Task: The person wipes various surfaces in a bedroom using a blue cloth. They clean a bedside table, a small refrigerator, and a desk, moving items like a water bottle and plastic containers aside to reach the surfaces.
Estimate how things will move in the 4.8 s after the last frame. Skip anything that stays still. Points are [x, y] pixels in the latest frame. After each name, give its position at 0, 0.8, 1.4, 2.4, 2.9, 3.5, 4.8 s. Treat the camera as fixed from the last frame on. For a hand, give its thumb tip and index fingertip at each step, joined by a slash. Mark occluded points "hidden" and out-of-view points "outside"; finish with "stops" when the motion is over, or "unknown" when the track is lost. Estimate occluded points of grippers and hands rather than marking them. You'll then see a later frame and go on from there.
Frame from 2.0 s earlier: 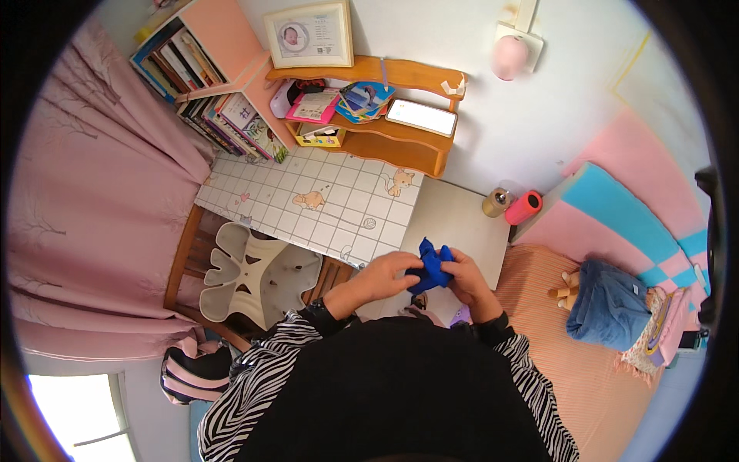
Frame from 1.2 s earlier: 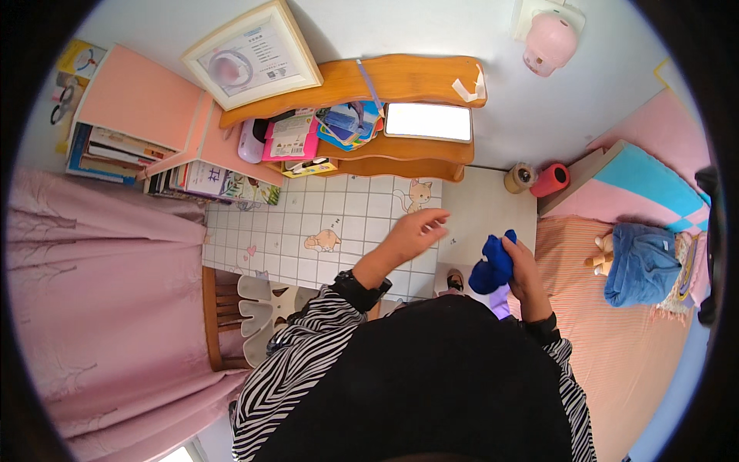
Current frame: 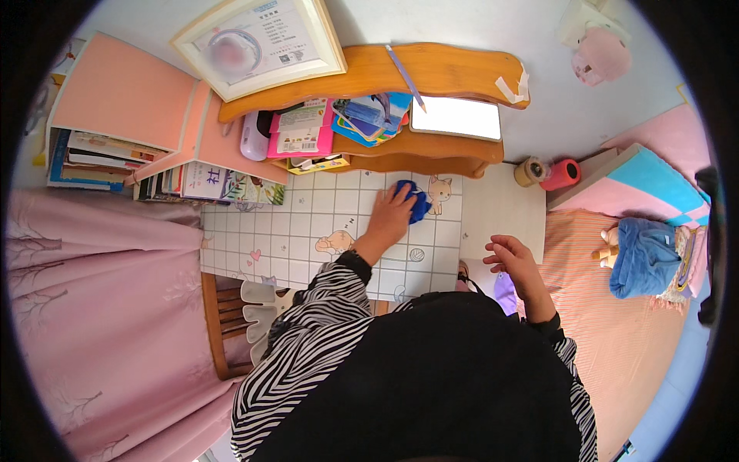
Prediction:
blue cloth: [413, 202] [373, 199] [373, 199] [374, 218] [449, 248] [361, 214] [462, 145]
left hand: [408, 214]/[413, 198] [441, 165]/[436, 152] [456, 132]/[437, 112] [376, 233]/[370, 217] [445, 272]/[456, 256] [385, 226]/[376, 208] [468, 148]/[466, 135]
right hand: [494, 246]/[490, 238] [502, 248]/[496, 242] [507, 253]/[502, 247] [498, 257]/[494, 250] [490, 262]/[487, 255] [494, 262]/[490, 255] [516, 265]/[513, 261]

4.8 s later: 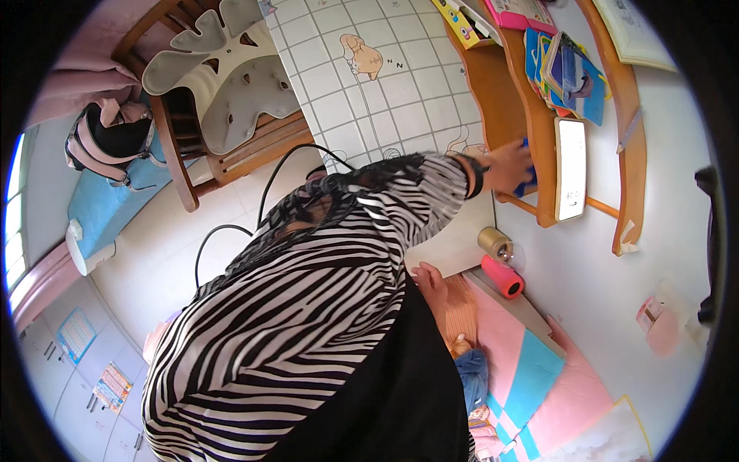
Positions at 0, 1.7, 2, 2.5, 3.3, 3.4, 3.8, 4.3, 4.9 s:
blue cloth: [527, 176] [674, 304] [644, 159] [638, 126] [492, 284] [490, 285] [484, 293] [485, 287] [486, 281]
purple pencil: [629, 131] [634, 123] [621, 99] [621, 82] [645, 141] [637, 127] stops
left hand: [515, 179]/[526, 174] [616, 128]/[600, 131] [591, 108]/[589, 116] [581, 80]/[594, 76] [633, 156]/[628, 143] [628, 199]/[621, 185] [631, 208]/[628, 200] [619, 229]/[617, 224] [620, 221]/[623, 213]
right hand: [419, 271]/[419, 265] [651, 278]/[668, 269] [615, 144]/[627, 133] [600, 127]/[615, 106] [471, 266]/[489, 256] [471, 267]/[486, 257] [462, 276]/[481, 265] unknown

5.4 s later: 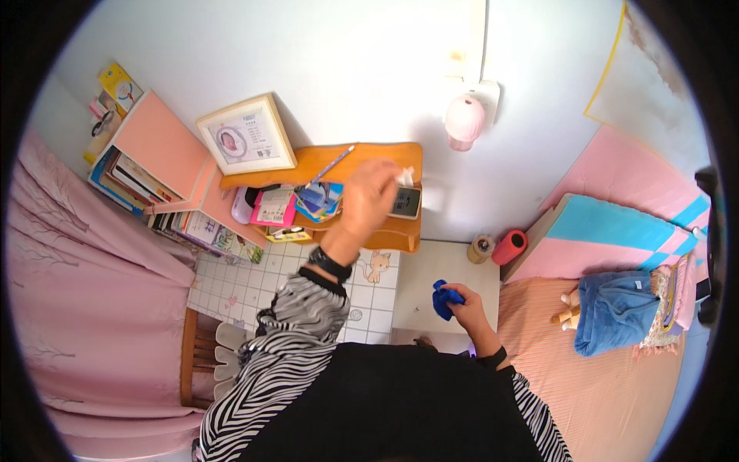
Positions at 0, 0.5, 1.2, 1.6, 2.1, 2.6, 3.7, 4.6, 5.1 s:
blue cloth: [445, 300] [447, 287] [427, 279] [379, 324] [359, 373] [336, 388] [308, 416] [377, 448] [396, 427]
white paper scraps: [405, 177] [444, 271] [362, 290] hidden hidden hidden outside outside outside
left hand: [396, 181]/[400, 176] [446, 274]/[445, 271] [364, 291]/[361, 292] [347, 375]/[346, 371] [333, 419]/[337, 421] [300, 424]/[300, 423] outside outside [342, 455]/[348, 457]
right hand: [448, 302]/[442, 287] [449, 283]/[445, 264] [424, 276]/[424, 271] [374, 322]/[374, 316] [352, 374]/[350, 367] [330, 391]/[326, 386] [303, 426]/[297, 424] [371, 456]/[365, 450] [390, 431]/[387, 423]

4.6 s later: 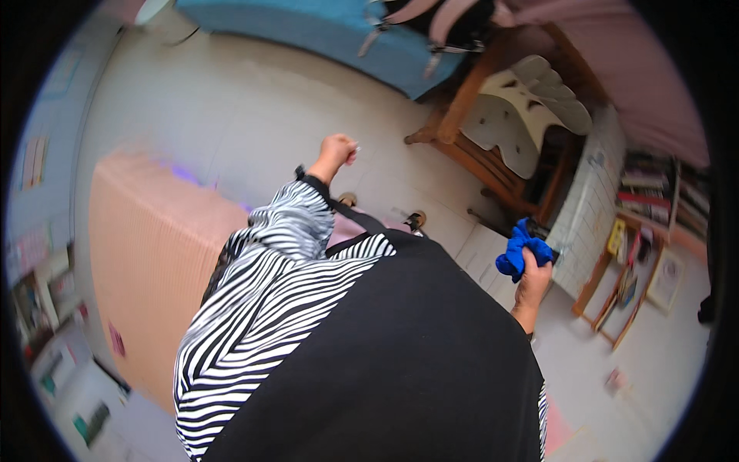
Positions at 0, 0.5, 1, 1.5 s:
blue cloth: [522, 252] [517, 265] [573, 287] [586, 251]
white paper scraps: [357, 149] [438, 174] [516, 207] [564, 252]
left hand: [356, 143]/[356, 144] [416, 155]/[410, 160] [521, 204]/[513, 207] [571, 251]/[566, 249]
right hand: [525, 248]/[529, 242] [522, 262]/[525, 259] [581, 290]/[583, 284] [566, 254]/[572, 251]

